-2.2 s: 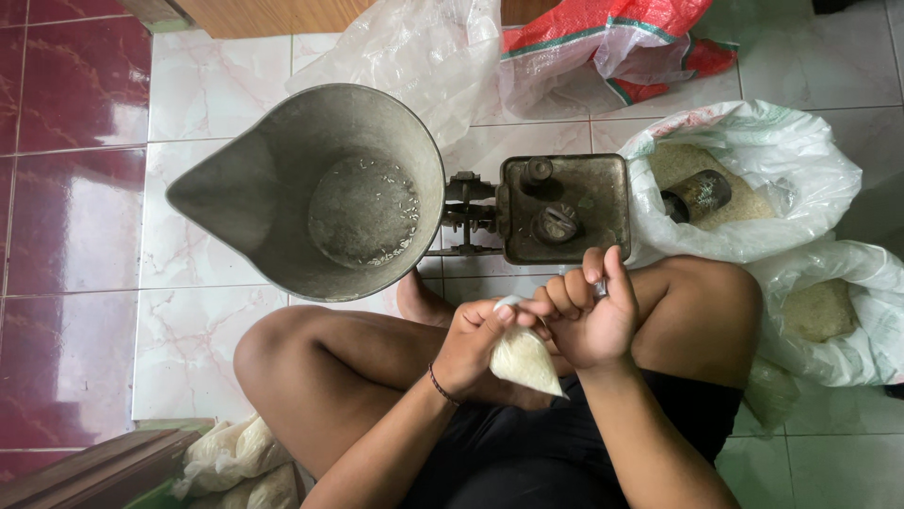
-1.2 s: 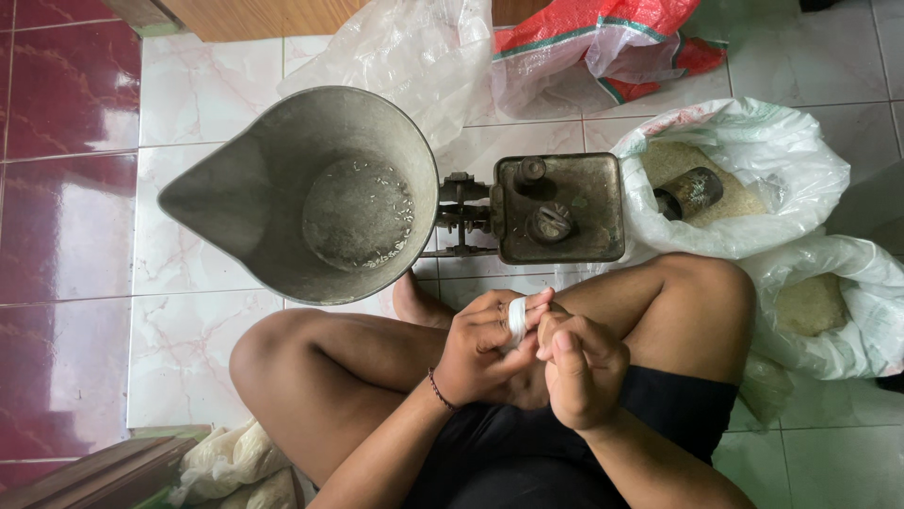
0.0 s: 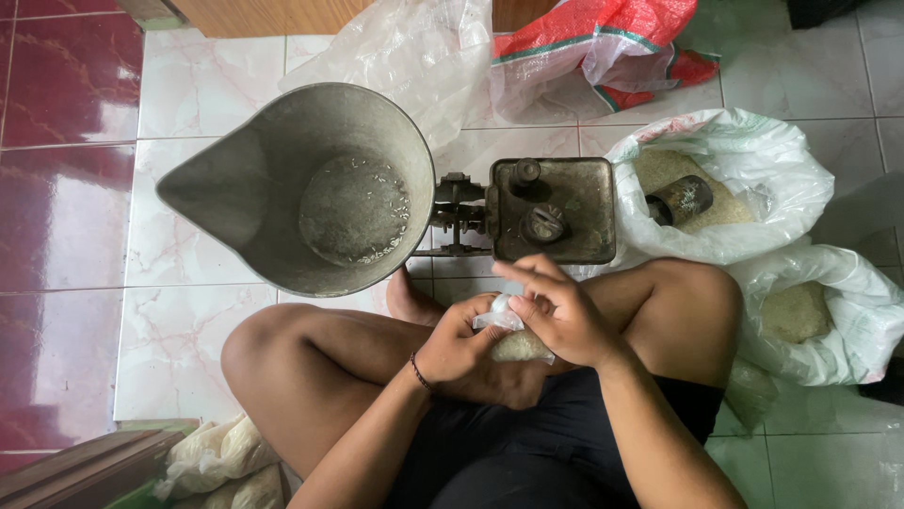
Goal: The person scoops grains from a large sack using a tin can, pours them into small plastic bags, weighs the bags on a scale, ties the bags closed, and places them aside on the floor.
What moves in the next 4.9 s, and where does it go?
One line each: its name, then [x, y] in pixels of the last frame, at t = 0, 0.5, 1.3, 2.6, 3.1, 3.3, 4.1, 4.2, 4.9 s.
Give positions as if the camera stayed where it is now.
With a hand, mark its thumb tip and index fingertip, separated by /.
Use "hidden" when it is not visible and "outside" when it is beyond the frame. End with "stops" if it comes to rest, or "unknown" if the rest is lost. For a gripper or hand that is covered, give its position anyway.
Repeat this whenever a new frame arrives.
small plastic bag of rice: [517, 341] [500, 359] [501, 329] [504, 331] [515, 301] [499, 301] [506, 295] [509, 290] [510, 299]
left hand: [517, 321]/[500, 334] [520, 330]/[496, 344] [519, 334]/[488, 335] [507, 310]/[500, 315] [516, 304]/[514, 299] [506, 298]/[495, 285] [507, 283]/[509, 281] [512, 279]/[514, 279] [517, 288]/[511, 274]
right hand: [520, 297]/[504, 275] [505, 341]/[496, 332] [511, 297]/[497, 302] [495, 312]/[490, 295] [522, 273]/[517, 280] [517, 282]/[515, 292] [511, 289]/[518, 291] [521, 280]/[521, 276] [523, 281]/[516, 273]

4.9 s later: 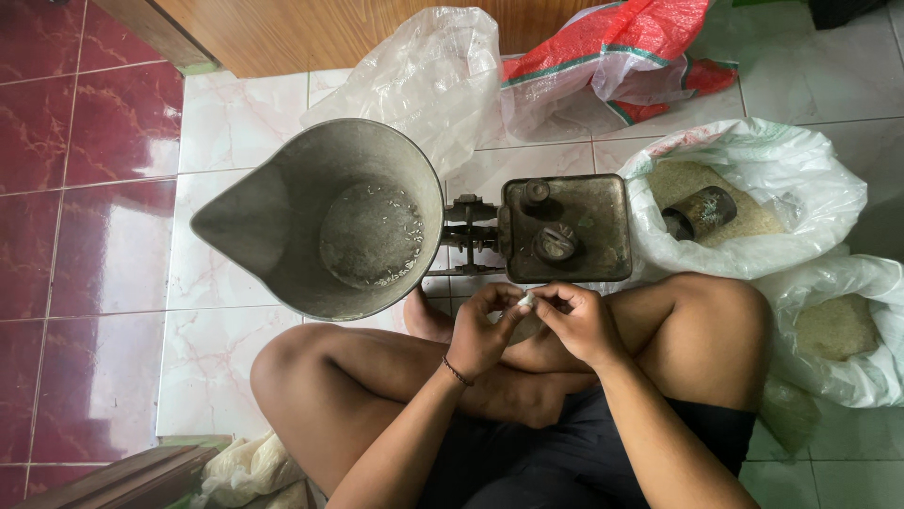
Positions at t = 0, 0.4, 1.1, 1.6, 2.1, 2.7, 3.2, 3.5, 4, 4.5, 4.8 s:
small plastic bag of rice: [521, 318] [521, 315] [514, 315] [516, 316] [520, 332] [508, 331] [500, 380] [406, 477] outside outside outside
left hand: [528, 307]/[521, 293] [523, 305]/[521, 307] [520, 302]/[520, 307] [525, 305]/[510, 287] [528, 302]/[527, 297] [490, 304]/[491, 292] [503, 416]/[479, 368] [403, 491]/[387, 468] outside outside outside
right hand: [533, 299]/[526, 291] [537, 294]/[533, 288] [519, 309]/[520, 296] [529, 304]/[524, 302] [539, 295]/[533, 297] [493, 360]/[493, 305] [558, 372]/[505, 319] [529, 372]/[475, 356] [522, 351]/[493, 338] [522, 345]/[496, 340] [536, 349]/[496, 347]

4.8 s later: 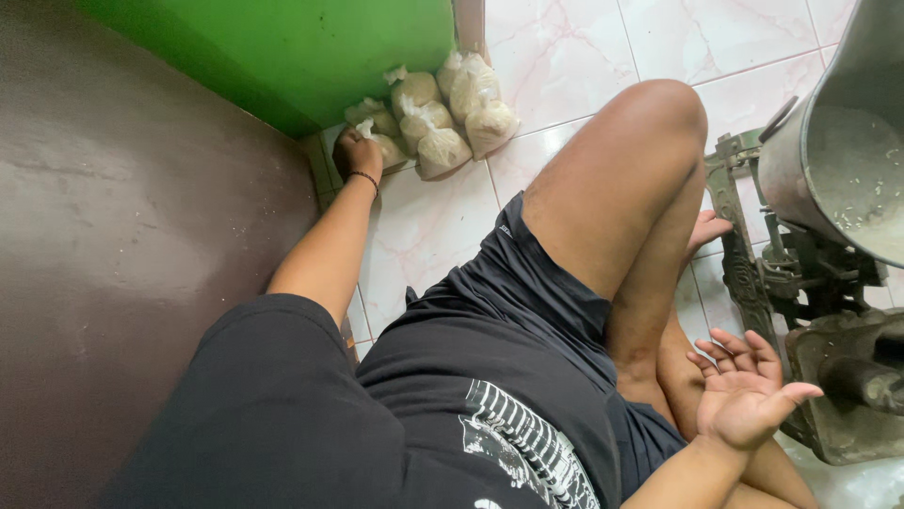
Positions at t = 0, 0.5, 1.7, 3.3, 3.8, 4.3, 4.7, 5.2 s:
small plastic bag of rice: [384, 150] [378, 143] [374, 129] hidden hidden hidden hidden hidden
left hand: [360, 146]/[364, 143] [378, 154]/[366, 158] [392, 144]/[394, 146] unknown
right hand: [817, 393]/[746, 336] [814, 391]/[744, 334] [765, 357]/[708, 323] outside outside outside outside outside

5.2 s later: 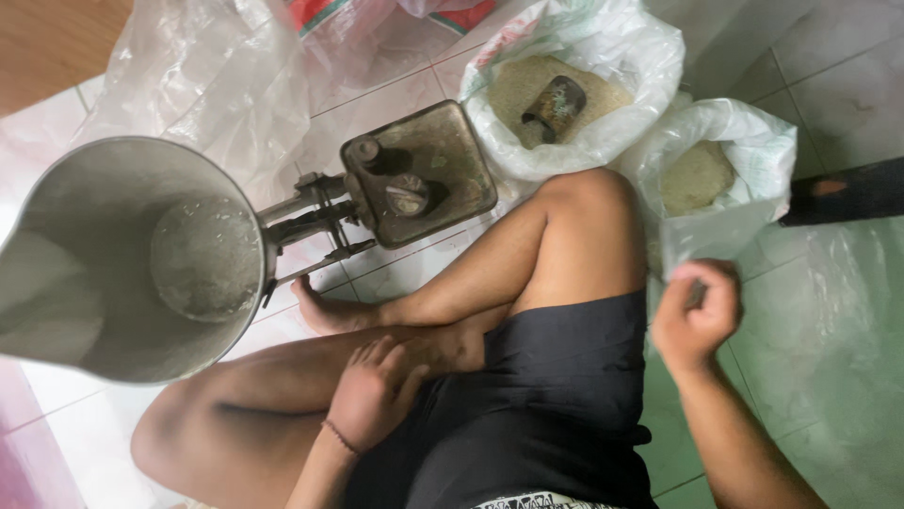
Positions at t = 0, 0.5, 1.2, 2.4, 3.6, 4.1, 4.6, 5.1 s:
small clear plastic bag: [710, 240] [440, 267] [407, 295] [417, 308] [419, 306] [420, 283] [426, 277] [401, 284]
left hand: [421, 369]/[416, 347] [413, 316]/[404, 329] [405, 296]/[410, 304] [386, 290]/[393, 303] [381, 282]/[381, 284] [427, 304]/[398, 305] [378, 297]/[373, 292] [391, 309]/[384, 306]
right hand: [695, 276]/[684, 277] [444, 299]/[438, 303] [407, 298]/[412, 304] [422, 274]/[423, 295] [422, 271]/[416, 289] [441, 254]/[437, 273] [471, 236]/[463, 251] [413, 302]/[419, 289]

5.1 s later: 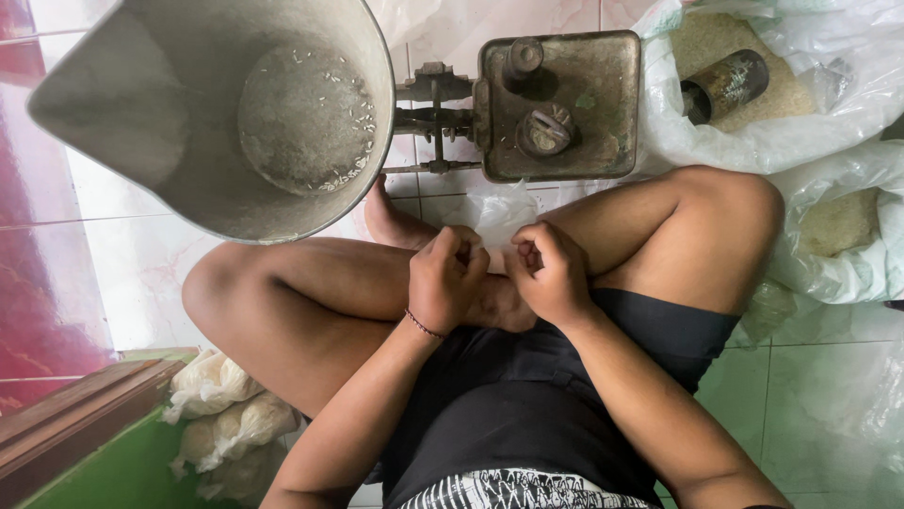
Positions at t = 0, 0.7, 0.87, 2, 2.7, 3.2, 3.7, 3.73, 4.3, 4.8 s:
small clear plastic bag: [499, 226] [483, 235] [488, 249] [466, 224] [465, 238] [466, 228] [479, 257] [478, 257] [493, 284] [482, 270]
left hand: [477, 248]/[472, 243] [477, 262]/[470, 249] [483, 269]/[475, 249] [451, 252]/[442, 244] [448, 253]/[440, 236] [451, 251]/[439, 231] [457, 274]/[453, 234] [457, 273]/[454, 233] [511, 341]/[498, 215] [511, 302]/[485, 222]
right hand: [503, 249]/[518, 239] [502, 258]/[489, 259] [496, 261]/[497, 246] [499, 230]/[494, 216] [469, 246]/[478, 240] [469, 260]/[490, 243] [482, 286]/[504, 258] [482, 284]/[505, 257] [506, 299]/[488, 272] [786, 73]/[817, 40]

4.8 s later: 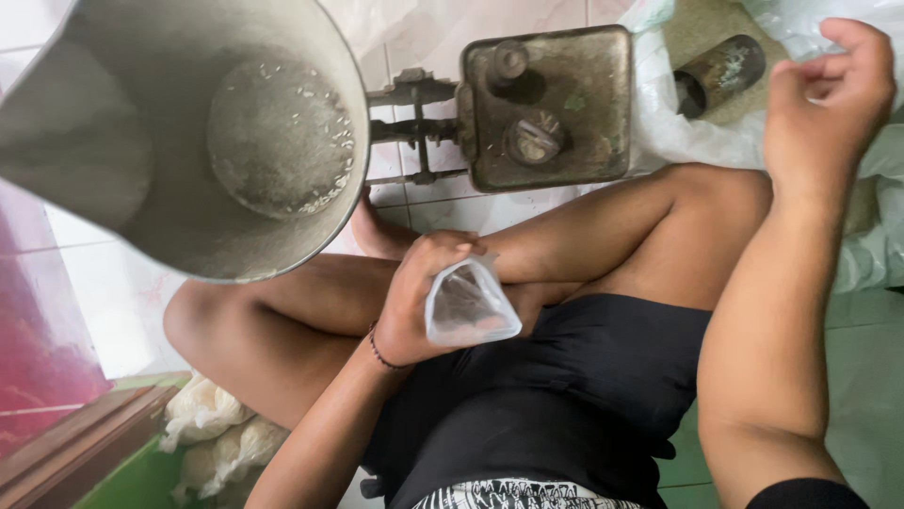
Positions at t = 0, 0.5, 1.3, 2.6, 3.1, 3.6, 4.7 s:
small clear plastic bag: [469, 301] [261, 347] [226, 183] [208, 188] [196, 188] [191, 223] [205, 209]
rusty tin can: [719, 76] [704, 70] [719, 52] [82, 134] [127, 112] outside [738, 61]
left hand: [502, 331]/[469, 252] [349, 340]/[274, 242] [290, 197]/[152, 119] [261, 219]/[161, 129] [250, 223]/[151, 130] [249, 243]/[129, 161] [268, 224]/[141, 147]
right hand: [777, 66]/[808, 31] [684, 84]/[715, 40] [733, 48]/[760, 22] [183, 240]/[122, 136] [234, 230]/[185, 115] [890, 6]/outside [757, 44]/[785, 33]

